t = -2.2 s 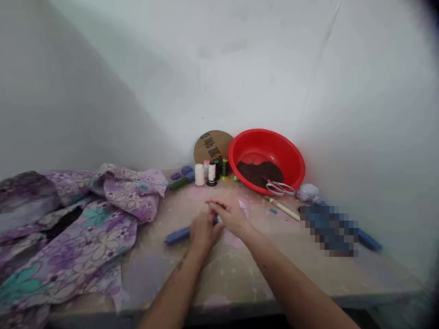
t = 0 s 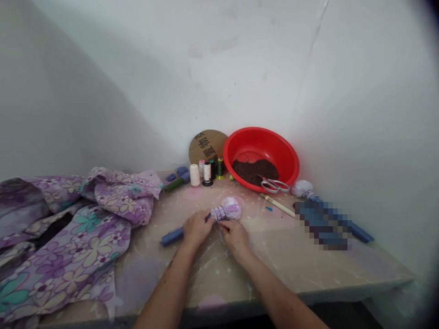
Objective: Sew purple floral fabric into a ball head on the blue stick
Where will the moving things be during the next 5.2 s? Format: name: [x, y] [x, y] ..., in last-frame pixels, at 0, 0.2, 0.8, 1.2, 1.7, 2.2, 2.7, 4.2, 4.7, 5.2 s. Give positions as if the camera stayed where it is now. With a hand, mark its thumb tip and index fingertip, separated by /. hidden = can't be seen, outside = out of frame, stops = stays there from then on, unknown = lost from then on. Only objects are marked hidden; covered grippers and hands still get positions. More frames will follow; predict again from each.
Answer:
right hand: [223, 227]/[217, 224] [223, 226]/[217, 224] [221, 226]/[216, 224] [222, 226]/[215, 224] [221, 226]/[214, 225] [219, 225]/[215, 227] [218, 224]/[214, 226] [215, 226]/[212, 231] [218, 224]/[215, 227] [223, 215]/[221, 215]

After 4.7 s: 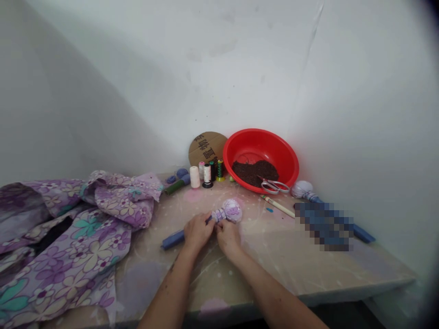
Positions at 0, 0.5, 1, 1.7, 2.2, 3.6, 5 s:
right hand: [219, 226]/[216, 229] [223, 217]/[221, 217] [218, 210]/[218, 210] [218, 194]/[216, 198] [202, 195]/[204, 199] [217, 200]/[213, 199] [225, 227]/[219, 226]

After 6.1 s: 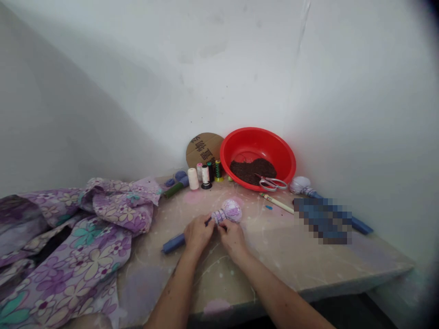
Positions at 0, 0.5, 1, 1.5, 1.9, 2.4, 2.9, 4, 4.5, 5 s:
right hand: [221, 227]/[218, 228] [220, 225]/[217, 227] [221, 229]/[220, 232] [220, 226]/[219, 231] [220, 223]/[220, 228] [221, 223]/[219, 227] [215, 212]/[217, 213] [205, 189]/[204, 194] [192, 203]/[193, 209] [216, 199]/[212, 200]

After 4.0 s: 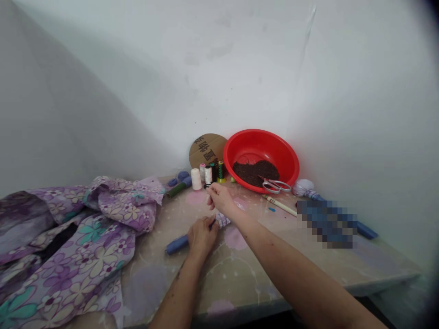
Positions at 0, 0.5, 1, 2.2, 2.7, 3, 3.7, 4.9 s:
right hand: [209, 189]/[208, 194] [197, 203]/[198, 209] [221, 199]/[217, 200] [230, 226]/[224, 226] [228, 229]/[222, 225] [228, 229]/[222, 224] [227, 228]/[221, 225] [226, 229]/[222, 230]

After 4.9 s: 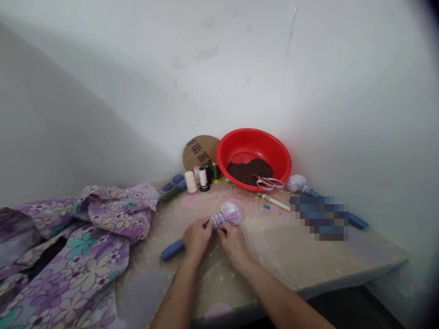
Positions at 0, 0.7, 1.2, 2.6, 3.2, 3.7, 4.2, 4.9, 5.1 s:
right hand: [221, 231]/[218, 232] [219, 227]/[216, 230] [221, 231]/[218, 231] [221, 228]/[219, 225] [219, 227]/[217, 224] [220, 220]/[219, 219] [212, 214]/[213, 213] [214, 197]/[212, 201] [215, 192]/[213, 196]

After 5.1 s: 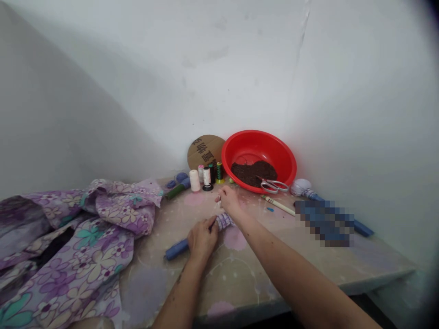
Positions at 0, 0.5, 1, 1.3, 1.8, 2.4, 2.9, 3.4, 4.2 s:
right hand: [220, 191]/[217, 195] [207, 196]/[207, 201] [194, 215]/[194, 216] [214, 212]/[208, 211] [229, 223]/[224, 222] [228, 229]/[222, 229] stops

